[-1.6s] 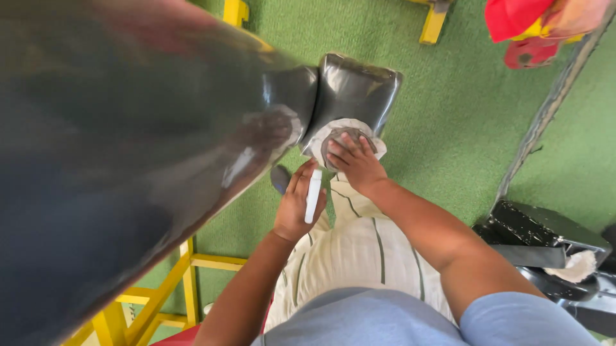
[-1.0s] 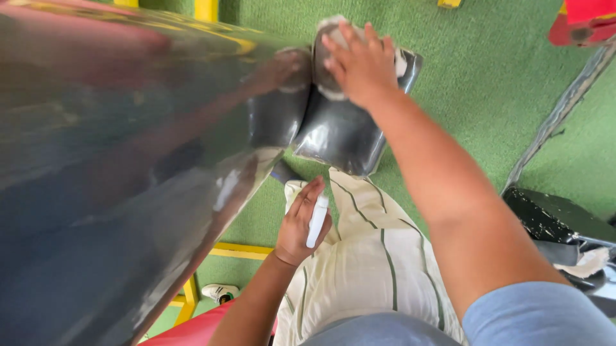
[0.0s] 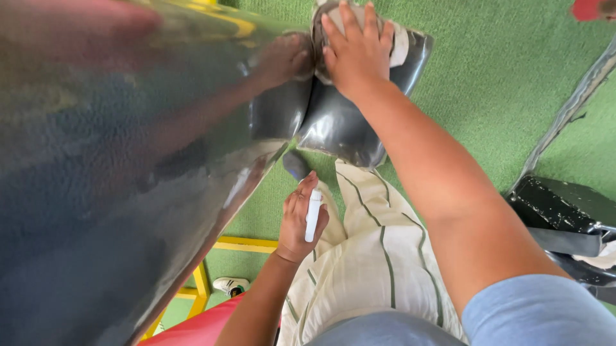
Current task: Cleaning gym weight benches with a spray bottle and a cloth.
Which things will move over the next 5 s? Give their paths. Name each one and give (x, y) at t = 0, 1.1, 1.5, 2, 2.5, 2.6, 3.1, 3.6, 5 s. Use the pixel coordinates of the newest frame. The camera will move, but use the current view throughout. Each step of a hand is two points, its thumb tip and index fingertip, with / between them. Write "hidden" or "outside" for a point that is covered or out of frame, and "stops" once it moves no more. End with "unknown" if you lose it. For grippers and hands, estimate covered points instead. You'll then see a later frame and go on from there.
white spray bottle: (313, 216) (312, 230) (317, 228) (325, 232) (328, 232) (329, 233) (330, 236) (299, 241) (217, 305)
grey and white cloth: (356, 40) (354, 113) (375, 100) (333, 103) (352, 16) (352, 20) outside (408, 14) hidden
left hand: (322, 208)/(315, 179) (321, 224)/(318, 194) (327, 222)/(327, 191) (335, 227)/(335, 194) (339, 225)/(336, 194) (340, 226)/(337, 195) (342, 230)/(340, 206) (314, 228)/(298, 195) unknown
right hand: (326, 54)/(325, 20) (372, 145)/(359, 134) (382, 126)/(359, 115) (338, 116)/(349, 87) (359, 28)/(357, 8) (357, 34)/(356, 12) (351, 100)/outside outside unknown

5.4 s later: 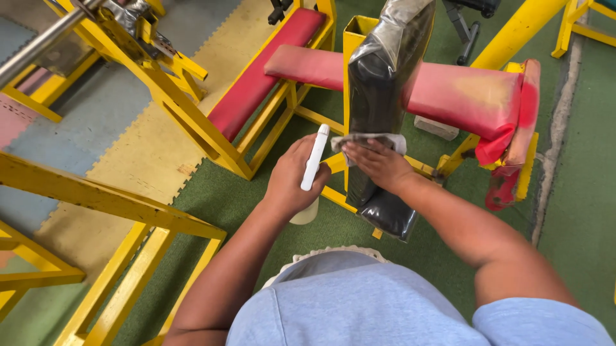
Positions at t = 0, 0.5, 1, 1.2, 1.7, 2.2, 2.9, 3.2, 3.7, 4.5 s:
white spray bottle: (312, 167) (316, 170) (330, 166) (335, 165) (332, 171) (333, 174) (302, 170) (296, 165) (300, 163) (295, 159)
grey and white cloth: (369, 146) (350, 92) (364, 39) (379, 38) (355, 150) (343, 157) (352, 150) (387, 128) (369, 82) (410, 132)
left hand: (324, 170)/(323, 139) (328, 173)/(327, 142) (343, 169)/(341, 136) (347, 167)/(345, 136) (344, 171)/(336, 147) (345, 175)/(337, 147) (310, 179)/(312, 145) (303, 176)/(306, 143) (308, 172)/(312, 140) (300, 167)/(314, 140)
right hand: (366, 160)/(347, 145) (342, 112)/(335, 88) (364, 34)/(371, 6) (381, 41)/(389, 17) (359, 138)/(349, 137) (347, 140)/(330, 139) (362, 133)/(345, 127) (426, 108)/(399, 91) (364, 92)/(391, 61) (408, 134)/(405, 124)

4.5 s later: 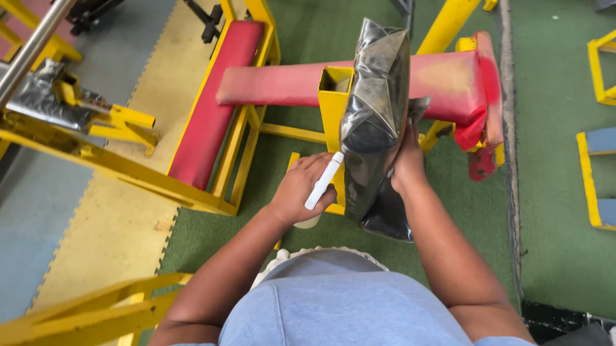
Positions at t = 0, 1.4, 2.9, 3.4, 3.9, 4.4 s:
white spray bottle: (321, 185) (237, 169) (299, 193) (279, 170) (274, 170) (267, 168)
grey and white cloth: (412, 120) (330, 115) (345, 197) (342, 138) (329, 113) (332, 135)
left hand: (329, 191)/(335, 160) (251, 168)/(256, 138) (307, 194)/(309, 177) (289, 177)/(294, 158) (286, 172)/(289, 146) (279, 172)/(281, 151)
right hand: (412, 124)/(403, 114) (328, 140)/(320, 115) (342, 191)/(338, 184) (355, 143)/(345, 134) (355, 118)/(355, 112) (318, 154)/(331, 140)

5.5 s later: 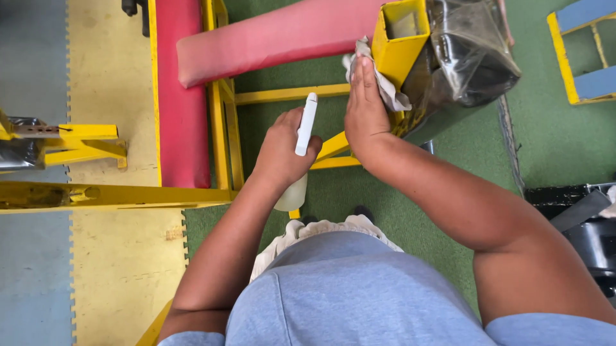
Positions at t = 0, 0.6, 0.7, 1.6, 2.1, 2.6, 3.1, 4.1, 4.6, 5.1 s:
white spray bottle: (301, 144) (297, 161) (295, 157) (307, 144) (323, 132) (324, 141) (313, 137) (307, 108) (313, 121) (315, 131)
grey and white cloth: (377, 79) (357, 128) (354, 129) (366, 114) (413, 27) (393, 67) (372, 103) (392, 22) outside (381, 66)
left hand: (313, 142)/(309, 117) (304, 160)/(298, 136) (303, 157)/(297, 135) (318, 143)/(313, 118) (336, 129)/(333, 103) (337, 138)/(332, 108) (323, 135)/(320, 110) (320, 102)/(313, 68) (328, 115)/(319, 80) (330, 132)/(325, 100)
right hand: (353, 110)/(352, 74) (345, 149)/(342, 126) (342, 149)/(339, 129) (348, 134)/(349, 116) (364, 69)/(375, 36) (362, 94)/(367, 57) (353, 125)/(352, 101) (364, 64)/(358, 34) (354, 19)/outside (363, 94)/(363, 65)

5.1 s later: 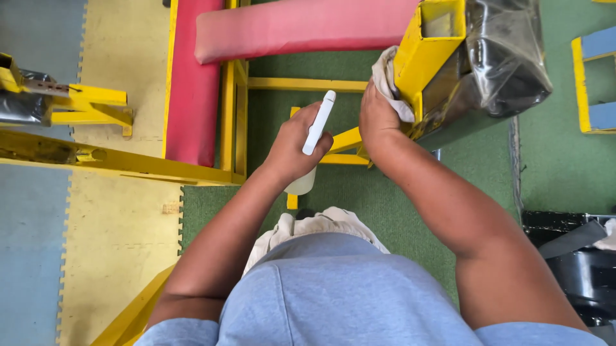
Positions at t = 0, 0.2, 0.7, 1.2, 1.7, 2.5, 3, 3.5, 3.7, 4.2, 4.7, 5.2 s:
white spray bottle: (313, 137) (313, 136) (315, 130) (334, 116) (343, 98) (328, 67) (309, 64) (302, 72) (302, 73) (316, 88) (342, 46) (340, 40)
grey and white cloth: (389, 85) (385, 97) (340, 126) (349, 101) (364, 82) (354, 85) (349, 88) (338, 101) (332, 111) (336, 139) (333, 111) (335, 110)
left hand: (326, 140)/(326, 110) (324, 139)/(323, 107) (329, 132)/(327, 100) (347, 117)/(346, 82) (360, 99)/(360, 63) (334, 77)/(352, 47) (316, 75)/(338, 48) (305, 83)/(330, 60) (308, 85)/(332, 61) (323, 100)/(348, 75) (344, 57)/(374, 43) (335, 49)/(367, 53)
right hand: (367, 108)/(372, 81) (365, 122)/(366, 99) (341, 119)/(339, 108) (346, 91)/(341, 80) (372, 68)/(354, 63) (366, 76)/(357, 69) (362, 86)/(358, 80) (355, 97)/(351, 89) (348, 106)/(345, 99) (353, 134)/(350, 127) (343, 103)/(346, 100) (348, 101)/(356, 100)

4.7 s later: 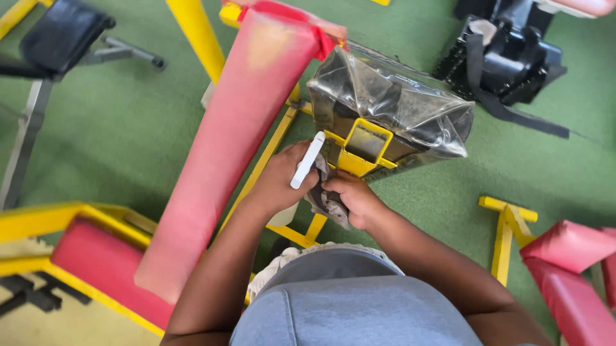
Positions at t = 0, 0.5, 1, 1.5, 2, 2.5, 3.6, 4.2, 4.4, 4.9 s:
white spray bottle: (302, 170) (300, 172) (300, 170) (293, 168) (293, 145) (309, 130) (285, 120) (279, 122) (273, 120) (271, 133)
grey and white cloth: (327, 195) (331, 195) (331, 196) (328, 195) (331, 175) (388, 118) (363, 125) (355, 148) (353, 148) (355, 164)
left hand: (314, 175)/(315, 144) (308, 181)/(325, 157) (308, 177)/(323, 154) (303, 175)/(320, 147) (298, 156)/(318, 135) (313, 139)/(329, 129) (290, 127)/(311, 110) (282, 128)/(298, 115) (276, 127)/(297, 110) (275, 140)/(293, 124)
right hand: (327, 184)/(322, 178) (332, 181)/(329, 172) (332, 184)/(330, 177) (329, 180)/(327, 173) (332, 165)/(333, 158) (376, 147)/(400, 125) (353, 141)/(359, 108) (356, 155)/(360, 136) (353, 153)/(356, 134) (339, 172)/(345, 154)

